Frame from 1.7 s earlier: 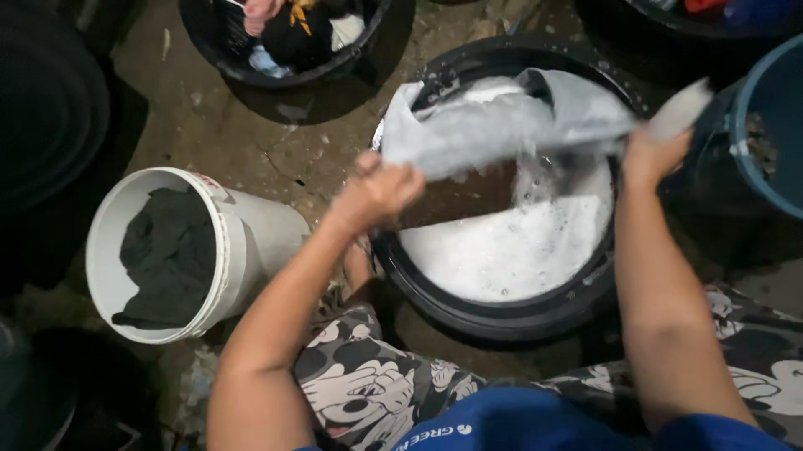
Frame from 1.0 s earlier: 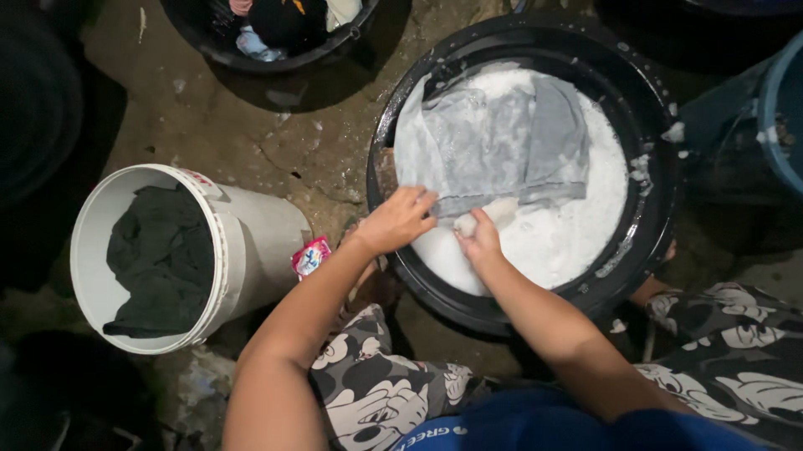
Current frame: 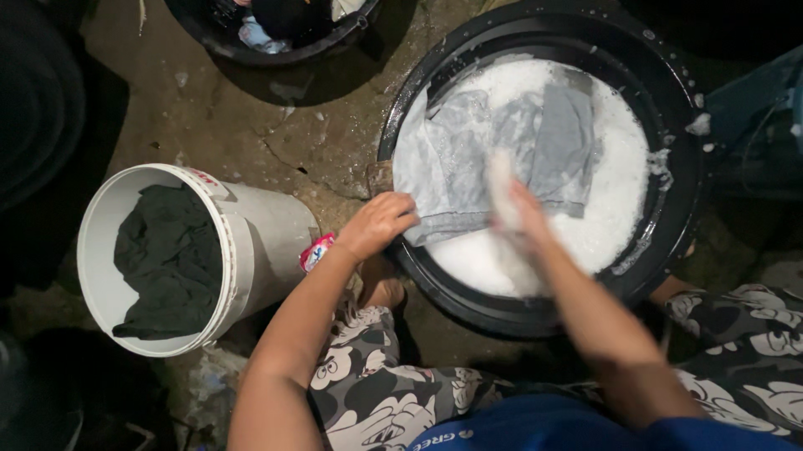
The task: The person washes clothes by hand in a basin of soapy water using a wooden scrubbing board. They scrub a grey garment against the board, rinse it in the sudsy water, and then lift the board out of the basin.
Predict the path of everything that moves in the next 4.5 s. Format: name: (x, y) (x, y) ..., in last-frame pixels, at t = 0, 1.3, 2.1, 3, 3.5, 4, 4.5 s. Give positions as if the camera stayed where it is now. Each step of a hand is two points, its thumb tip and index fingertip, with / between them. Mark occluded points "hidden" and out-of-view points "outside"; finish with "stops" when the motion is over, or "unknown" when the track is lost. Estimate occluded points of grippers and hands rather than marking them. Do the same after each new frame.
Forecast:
grey garment: (489, 157) (494, 164) (501, 155) (503, 162) (523, 165) (496, 175) (500, 168)
white scrubbing pad: (503, 188) (550, 158) (424, 198) (591, 189) (663, 180) (562, 136) (517, 173)
left hand: (404, 227)/(413, 220) (391, 232)/(401, 228) (391, 232)/(399, 227) (396, 232)/(410, 221) (406, 201)/(426, 184) (397, 195)/(386, 194) (392, 190)/(375, 190)
right hand: (488, 198)/(484, 189) (538, 182)/(548, 180) (455, 208)/(463, 187) (577, 202)/(602, 200) (646, 197)/(684, 192) (520, 164)/(535, 154) (495, 196)/(510, 178)

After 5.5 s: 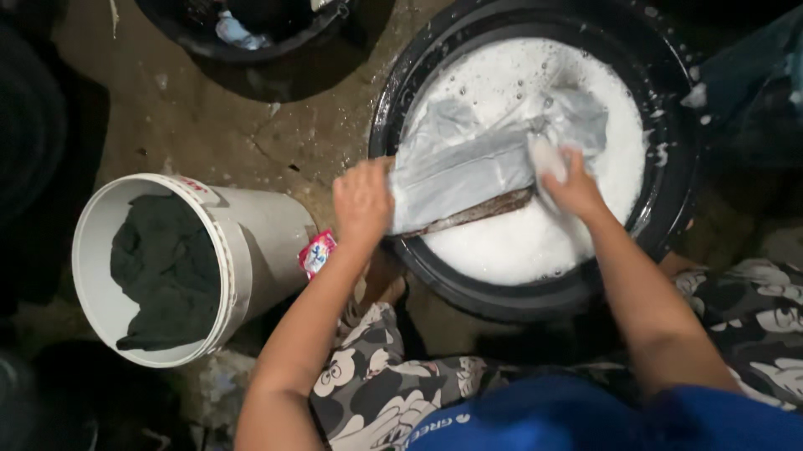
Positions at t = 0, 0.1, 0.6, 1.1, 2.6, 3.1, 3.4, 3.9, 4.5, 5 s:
grey garment: (489, 160) (494, 156) (494, 154) (483, 154) (502, 146) (484, 159) (475, 155) stops
white scrubbing pad: (546, 160) (526, 214) (508, 249) (543, 129) (533, 252) (517, 221) (445, 165) (484, 181) (534, 141) (540, 114)
left hand: (386, 192)/(382, 166) (392, 185)/(394, 168) (405, 185)/(409, 177) (410, 195)/(397, 182) (488, 173)/(473, 170) (408, 215)/(399, 214) (400, 232)/(394, 230) (403, 234)/(397, 234) (407, 232)/(400, 230) (404, 226)/(396, 221)
right hand: (541, 183)/(549, 162) (533, 220)/(529, 204) (535, 251)/(518, 229) (523, 151)/(526, 146) (541, 264)/(533, 247) (531, 230)/(515, 208) (471, 190)/(474, 180) (484, 197)/(487, 174) (519, 159)/(536, 144) (530, 130)/(541, 114)

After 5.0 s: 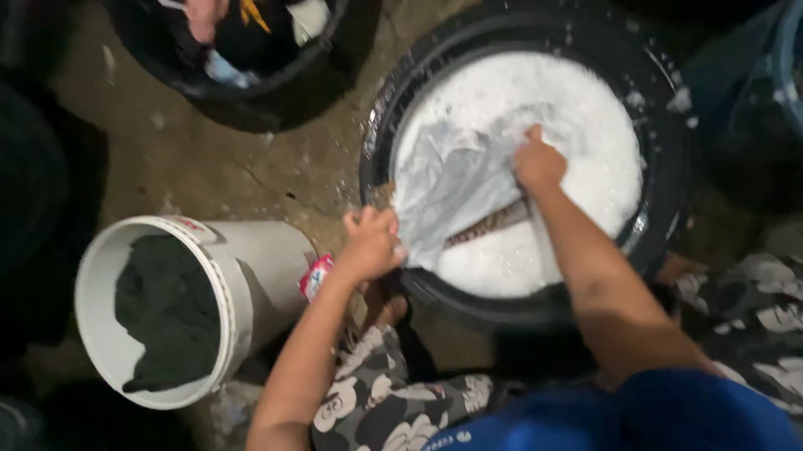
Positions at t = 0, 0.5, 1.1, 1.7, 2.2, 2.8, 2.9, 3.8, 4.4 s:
grey garment: (464, 178) (475, 168) (461, 172) (463, 173) (461, 174) (463, 177) (468, 176) (504, 149) (541, 89)
white scrubbing pad: (527, 128) (525, 266) (485, 191) (444, 212) (496, 186) (497, 189) (461, 221) (539, 181) (676, 53)
left hand: (399, 250)/(391, 245) (459, 204)/(459, 198) (418, 245)/(411, 242) (416, 244)/(407, 251) (416, 239)/(408, 245) (422, 243)/(414, 246) (422, 243)/(414, 244) (497, 115)/(488, 116) (429, 87)/(434, 76)
right hand: (518, 144)/(528, 128) (538, 276)/(532, 259) (486, 208)/(476, 195) (460, 219)/(465, 195) (494, 198)/(507, 181) (489, 196)/(504, 180) (466, 225)/(477, 206) (554, 155)/(536, 161) (666, 43)/(642, 45)

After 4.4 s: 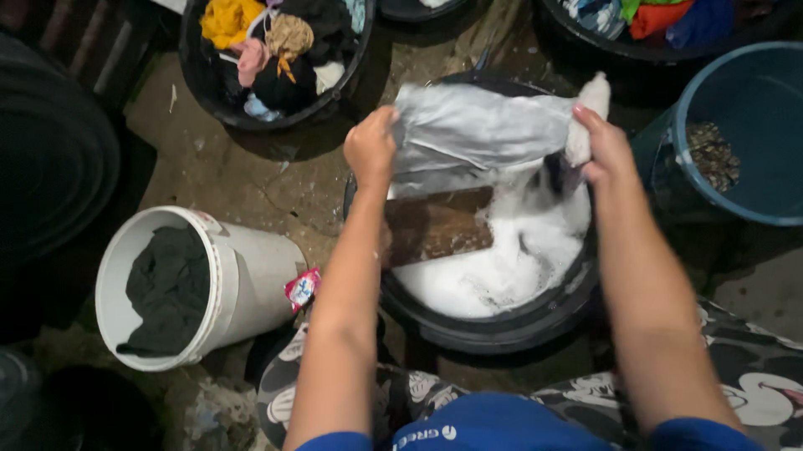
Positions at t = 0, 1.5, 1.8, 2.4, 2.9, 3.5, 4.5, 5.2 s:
grey garment: (479, 132) (376, 155) (380, 148) (452, 201) (448, 191) (435, 163) (445, 171) (441, 189)
white scrubbing pad: (587, 115) (443, 200) (475, 162) (547, 206) (483, 243) (452, 230) (566, 132) (412, 227)
wooden scrubbing board: (437, 225) (437, 225) (437, 225) (437, 225) (393, 241) (375, 232) (371, 267) (371, 267)
left hand: (390, 120)/(394, 113) (362, 186)/(339, 110) (352, 168)/(313, 114) (402, 234)/(380, 208) (401, 174)/(395, 178) (412, 149)/(399, 131) (357, 215)/(351, 215) (368, 224)/(358, 237)
right hand: (576, 107)/(565, 109) (448, 217)/(441, 199) (472, 180)/(480, 155) (529, 213)/(538, 228) (477, 234)/(480, 231) (436, 228)/(450, 210) (557, 125)/(557, 117) (422, 245)/(433, 223)

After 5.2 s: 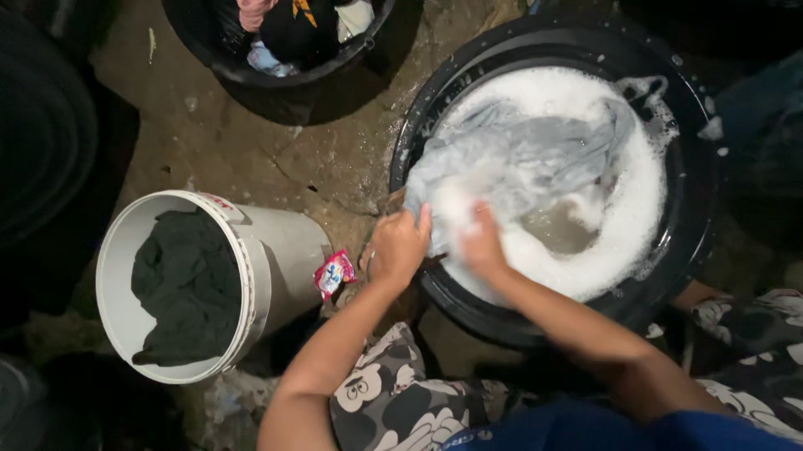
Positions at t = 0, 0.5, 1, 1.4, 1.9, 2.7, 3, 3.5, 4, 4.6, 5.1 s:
grey garment: (514, 169) (514, 170) (514, 164) (509, 164) (510, 164) (509, 170) (503, 171) (506, 169) (500, 76) (512, 162) (508, 159)
white scrubbing pad: (457, 207) (456, 201) (438, 228) (443, 230) (450, 209) (436, 231) (541, 171) (567, 184) (647, 88) (648, 198) (438, 223)
left hand: (423, 211)/(409, 225) (419, 209)/(407, 227) (419, 211)/(403, 228) (420, 215)/(403, 227) (420, 217)/(405, 229) (418, 218)/(402, 228) (417, 216)/(399, 228) (430, 199)/(416, 214) (440, 32)/(449, 15) (425, 222)/(416, 232) (431, 231)/(426, 233)
right hand: (469, 227)/(482, 202) (460, 211)/(473, 193) (450, 243)/(458, 223) (452, 238)/(470, 217) (457, 225)/(462, 206) (446, 233)/(463, 208) (526, 183)/(549, 166) (555, 193)/(585, 183) (656, 67)/(638, 68) (631, 190)/(665, 201) (453, 234)/(455, 208)

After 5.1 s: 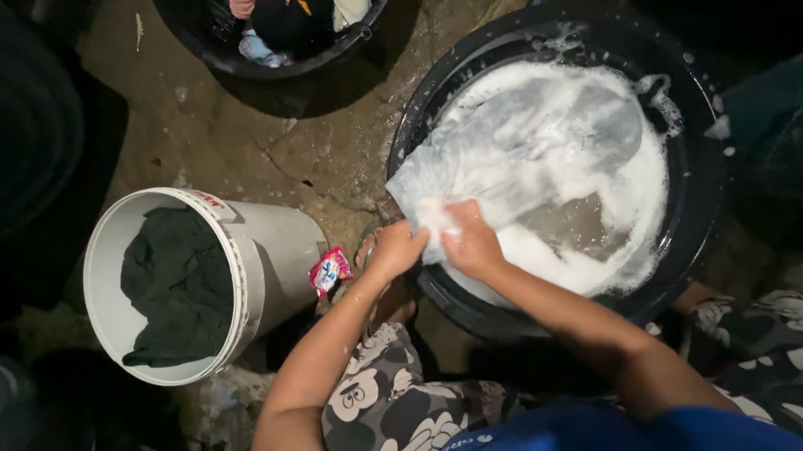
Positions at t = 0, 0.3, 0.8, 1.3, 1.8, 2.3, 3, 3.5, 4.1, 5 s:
grey garment: (508, 153) (498, 158) (508, 162) (504, 142) (468, 162) (487, 147) (483, 169) (483, 172) (469, 171) (509, 146)
white scrubbing pad: (435, 218) (541, 156) (576, 169) (613, 140) (581, 127) (690, 115) (439, 203) (437, 218) (505, 186) (706, 113)
left hand: (428, 228)/(423, 229) (422, 232)/(420, 237) (424, 243)/(412, 242) (401, 172)/(435, 183) (386, 188)/(386, 165) (382, 217)/(385, 207) (423, 234)/(407, 228) (413, 235)/(411, 219) (410, 235)/(406, 217) (390, 202)/(387, 178)
right hand: (450, 230)/(453, 203) (532, 153)/(555, 138) (570, 175)/(588, 164) (621, 107)/(615, 108) (559, 141)/(592, 126) (657, 127)/(683, 109) (449, 224)/(452, 206) (454, 221)/(464, 210) (497, 202)/(517, 184) (667, 116)/(677, 104)

